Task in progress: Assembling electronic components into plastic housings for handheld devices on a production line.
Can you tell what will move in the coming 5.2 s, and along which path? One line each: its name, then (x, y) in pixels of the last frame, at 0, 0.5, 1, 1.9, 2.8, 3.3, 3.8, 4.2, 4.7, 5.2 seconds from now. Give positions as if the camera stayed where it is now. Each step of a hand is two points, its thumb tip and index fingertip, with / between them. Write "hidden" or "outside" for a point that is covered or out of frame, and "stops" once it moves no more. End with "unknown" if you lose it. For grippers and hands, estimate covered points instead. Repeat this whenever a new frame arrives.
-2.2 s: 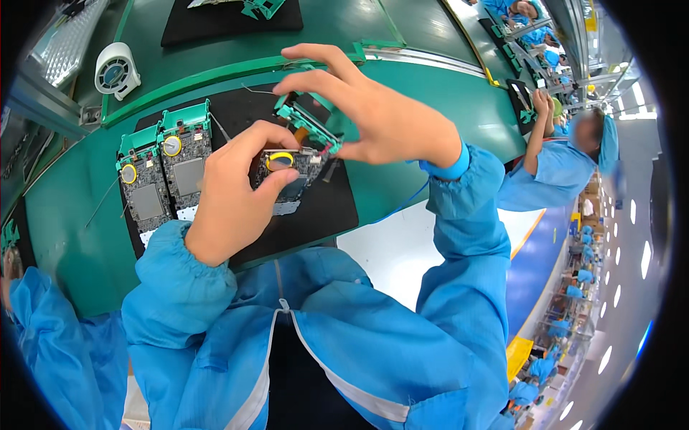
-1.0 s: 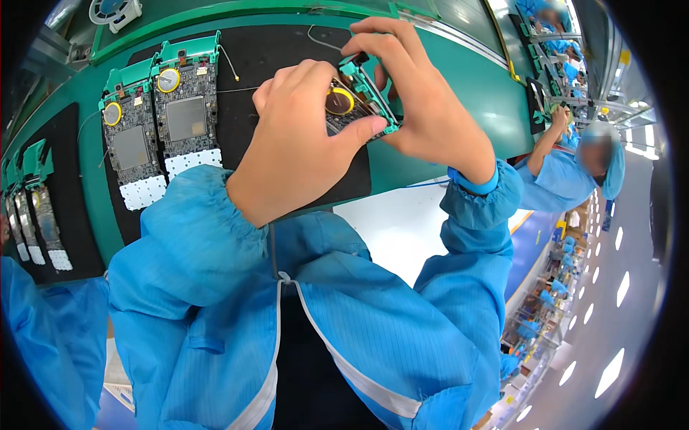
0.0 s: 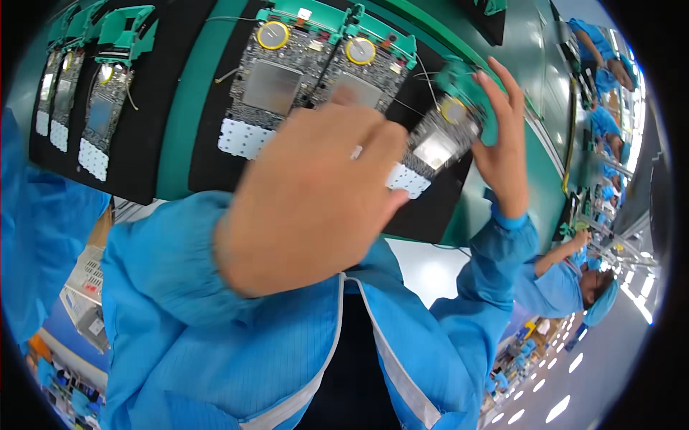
black foam mat: (334, 118) (360, 132) (456, 135) outside outside outside outside outside hidden hidden
circuit board with green housing: (274, 75) (320, 96) (432, 114) outside outside outside hidden hidden hidden hidden
circuit board with green housing: (361, 81) (383, 118) (499, 116) outside hidden hidden hidden hidden hidden hidden
circuit board with green housing: (444, 134) (438, 145) (553, 126) outside hidden hidden hidden hidden hidden hidden
black foam mat: (124, 107) (124, 107) (124, 107) (124, 107) (114, 82) (192, 93) (351, 146) stops
circuit board with green housing: (47, 86) (47, 86) (47, 86) (47, 86) (47, 86) (84, 93) (304, 104) (291, 97) (309, 129) (346, 113)
circuit board with green housing: (68, 91) (68, 91) (68, 91) (68, 91) (68, 91) (127, 95) (373, 149) stops
circuit board with green housing: (105, 102) (105, 102) (105, 102) (105, 102) (105, 102) (191, 106) (441, 200) stops
left hand: (377, 198)/(402, 138) (294, 131)/(290, 54) (342, 26)/(341, 5) (439, 24)/outside (170, 176)/(153, 124) (250, 218)/(258, 205) (277, 119)/(278, 80) (295, 81)/(269, 3) (311, 144)/(303, 108) (384, 135)/(346, 106)
right hand: (474, 126)/(471, 75) (456, 205)/(480, 182) (567, 241)/(561, 199) (530, 51)/(535, 41) (476, 69)/(480, 52) (408, 202)/(399, 144) (495, 180)/(526, 155) (332, 66)/outside (390, 118)/(359, 4) (397, 122)/(386, 18)

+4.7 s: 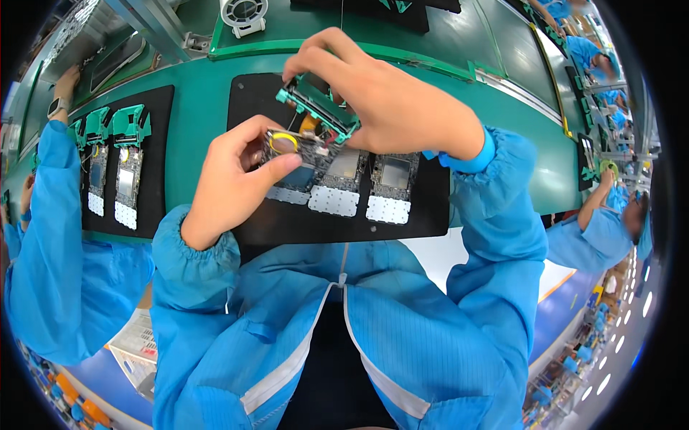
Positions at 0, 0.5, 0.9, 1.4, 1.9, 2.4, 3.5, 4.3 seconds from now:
circuit board with green housing: (296, 156) (311, 141) (332, 144) (273, 146) stops
circuit board with green housing: (342, 174) (342, 174) (342, 174) (342, 154) (360, 173) (370, 164) (369, 161) (319, 134)
circuit board with green housing: (393, 177) (393, 177) (393, 177) (393, 177) (393, 177) (393, 177) (393, 177) (426, 170)
left hand: (299, 163)/(289, 146) (338, 145)/(313, 137) (353, 155)/(324, 128) (264, 133)/(251, 128) (346, 135)/(340, 128) (395, 175)/(363, 163) (381, 171)/(344, 149) (417, 165)/(421, 132)
right hand: (344, 134)/(292, 83) (350, 135)/(307, 85) (375, 142)/(307, 111) (386, 123)/(320, 93) (413, 142)/(371, 96) (406, 155)/(397, 99) (406, 152)/(357, 122) (450, 149)/(438, 103)

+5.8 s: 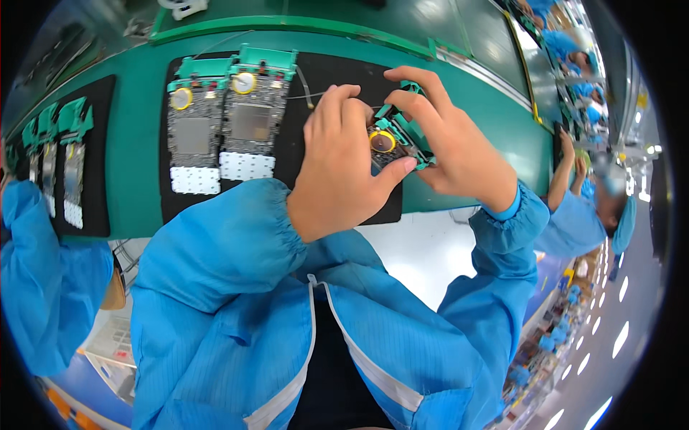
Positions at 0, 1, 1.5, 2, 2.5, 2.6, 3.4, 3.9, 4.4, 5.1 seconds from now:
black foam mat: (282, 140) (334, 157) outside outside outside outside outside outside hidden hidden
circuit board with green housing: (196, 127) (288, 121) hidden outside outside outside hidden hidden hidden hidden
circuit board with green housing: (254, 114) (354, 136) outside outside outside outside hidden hidden hidden hidden
circuit board with green housing: (390, 145) (410, 173) outside outside outside outside hidden hidden hidden hidden
black foam mat: (75, 161) (75, 161) (75, 161) (75, 161) (74, 150) (70, 153) (47, 178) stops
circuit board with green housing: (33, 161) (33, 161) (33, 161) (33, 161) (31, 166) (31, 169) (33, 177) (29, 190) (21, 203) (23, 196)
circuit board with green housing: (48, 170) (48, 170) (48, 170) (48, 170) (47, 167) (45, 171) (19, 187) stops
circuit board with green housing: (73, 172) (73, 172) (73, 172) (73, 172) (72, 164) (68, 166) (90, 207) stops
left hand: (400, 167)/(371, 120) (185, 101)/(210, 72) (218, 80)/(236, 77) (175, 170)/(164, 156) (106, 223)/(99, 197) (100, 219)/(94, 212) (30, 183)/(23, 167) (33, 186)/(20, 154) (29, 210)/(31, 199) (36, 202)/(29, 175)
right hand: (418, 153)/(391, 104) (427, 213)/(454, 177) (452, 6)/outside outside (342, 50)/(332, 41) (335, 47)/(324, 40) (67, 104)/(73, 56) (48, 141)/(18, 143) unknown

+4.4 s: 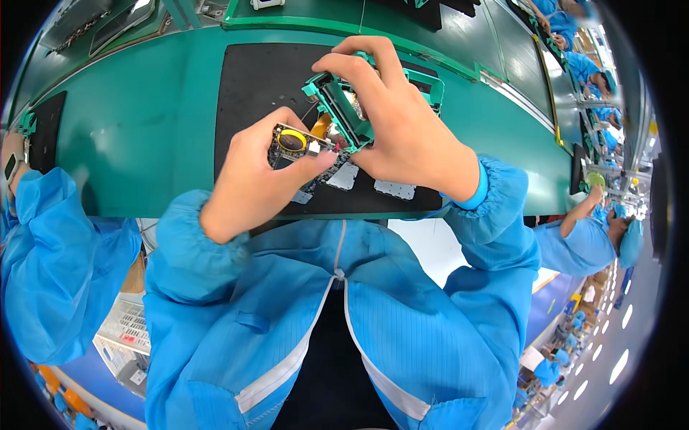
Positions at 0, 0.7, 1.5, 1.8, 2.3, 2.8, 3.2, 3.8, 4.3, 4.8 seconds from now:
circuit board with green housing: (304, 145) (326, 138) (343, 136) (348, 136) (339, 135) (238, 122) (236, 118) (265, 122) stops
circuit board with green housing: (344, 172) (344, 172) (344, 172) (344, 172) (344, 172) (344, 172) (344, 125) (383, 155) (397, 148) (400, 144)
left hand: (331, 162)/(307, 148) (346, 156)/(318, 115) (359, 157)/(332, 113) (358, 151)/(334, 103) (350, 149)/(332, 105) (225, 108)/(226, 105) (225, 103)/(203, 92) (362, 169)/(365, 129) (395, 153)/(376, 125) (400, 157)/(380, 122)
right hand: (364, 133)/(321, 74) (374, 144)/(340, 83) (370, 147)/(339, 90) (373, 145)/(338, 92) (371, 150)/(322, 100) outside (389, 100)/(332, 61) (421, 132)/(416, 89) (415, 136)/(446, 89) (417, 141)/(439, 97)

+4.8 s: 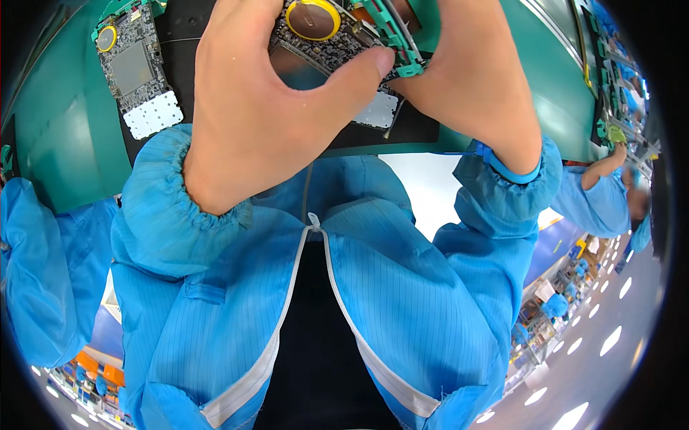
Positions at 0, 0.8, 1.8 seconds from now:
circuit board with green housing: (328, 38) (376, 43) (218, 27)
left hand: (351, 64)/(312, 12) (361, 54)/outside (391, 65)/outside
right hand: (369, 31)/outside (415, 64)/outside (466, 19)/outside

